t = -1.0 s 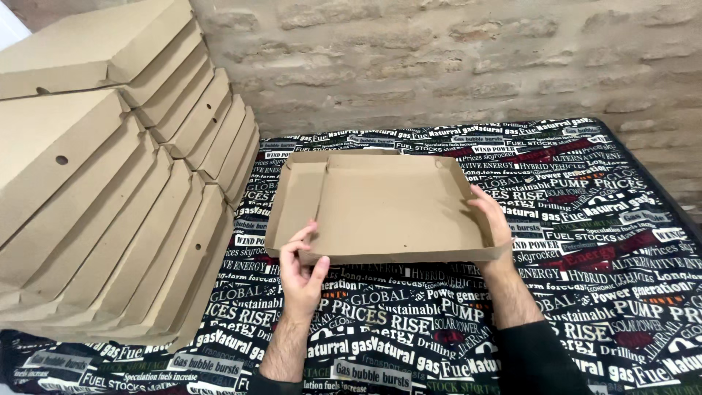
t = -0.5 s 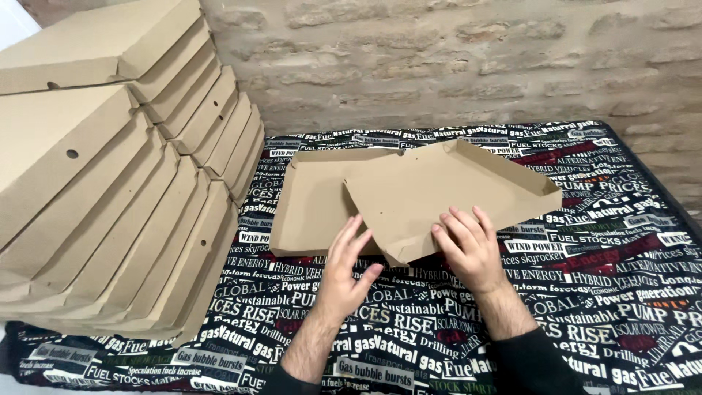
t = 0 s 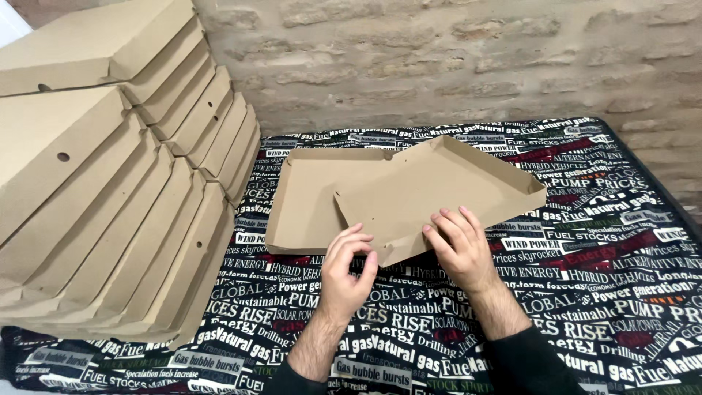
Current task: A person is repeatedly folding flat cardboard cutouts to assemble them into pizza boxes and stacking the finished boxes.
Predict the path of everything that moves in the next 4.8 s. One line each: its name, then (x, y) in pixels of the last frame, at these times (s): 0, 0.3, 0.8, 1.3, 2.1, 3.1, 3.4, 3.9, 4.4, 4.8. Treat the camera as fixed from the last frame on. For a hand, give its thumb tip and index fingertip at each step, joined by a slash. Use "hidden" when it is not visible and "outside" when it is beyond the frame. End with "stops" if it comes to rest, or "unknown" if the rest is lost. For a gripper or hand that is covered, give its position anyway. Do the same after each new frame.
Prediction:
brown cardboard pizza box lid: (434, 197) (434, 198) (433, 199) (453, 176) (525, 91) (333, 169) (339, 189) (348, 196) (348, 166) (341, 168)
brown cardboard pizza box base tray: (329, 202) (329, 202) (329, 202) (329, 202) (339, 202) (333, 216) (325, 241) (333, 227) (340, 215) (344, 215)
left hand: (378, 253)/(371, 250) (385, 251)/(383, 248) (392, 259)/(383, 239) (407, 259)/(392, 250) (302, 258)/(265, 227) (304, 255)/(281, 232) (303, 251)/(267, 226) (301, 259)/(267, 226) (308, 259)/(281, 233) (307, 259)/(286, 233)
right hand: (433, 234)/(422, 227) (434, 235)/(423, 229) (434, 236)/(425, 231) (485, 221)/(474, 227) (537, 132)/(548, 127) (339, 178)/(331, 156) (341, 232)/(329, 210) (348, 247)/(333, 229) (355, 188)/(349, 160) (340, 179)/(330, 153)

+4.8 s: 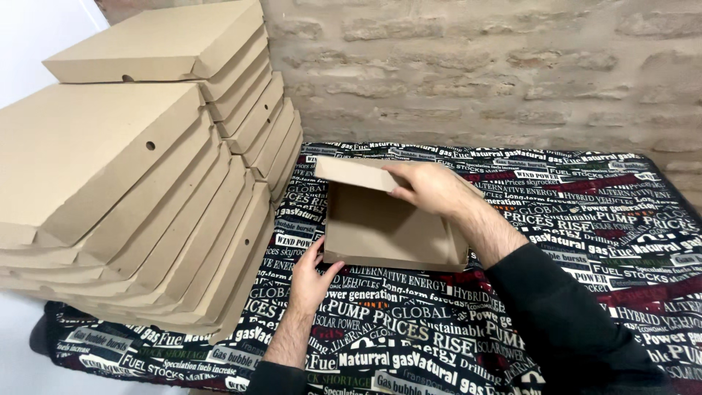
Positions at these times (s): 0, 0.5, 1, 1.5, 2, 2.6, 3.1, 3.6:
brown cardboard pizza box lid: (393, 181) (395, 211) (395, 213) (399, 215) (399, 212) (381, 183) outside (21, 125)
left hand: (342, 267)/(322, 239) (340, 267)/(305, 227) (341, 271)/(331, 238) (339, 261)/(330, 242) (331, 251)/(323, 240) (331, 223)/(322, 221) outside outside
right hand: (391, 192)/(382, 165) (393, 263)/(379, 243) (466, 230)/(472, 247) (457, 243)/(466, 264) (459, 241)/(460, 253) (472, 235)/(453, 244) (447, 246)/(439, 253) (448, 249)/(440, 259)

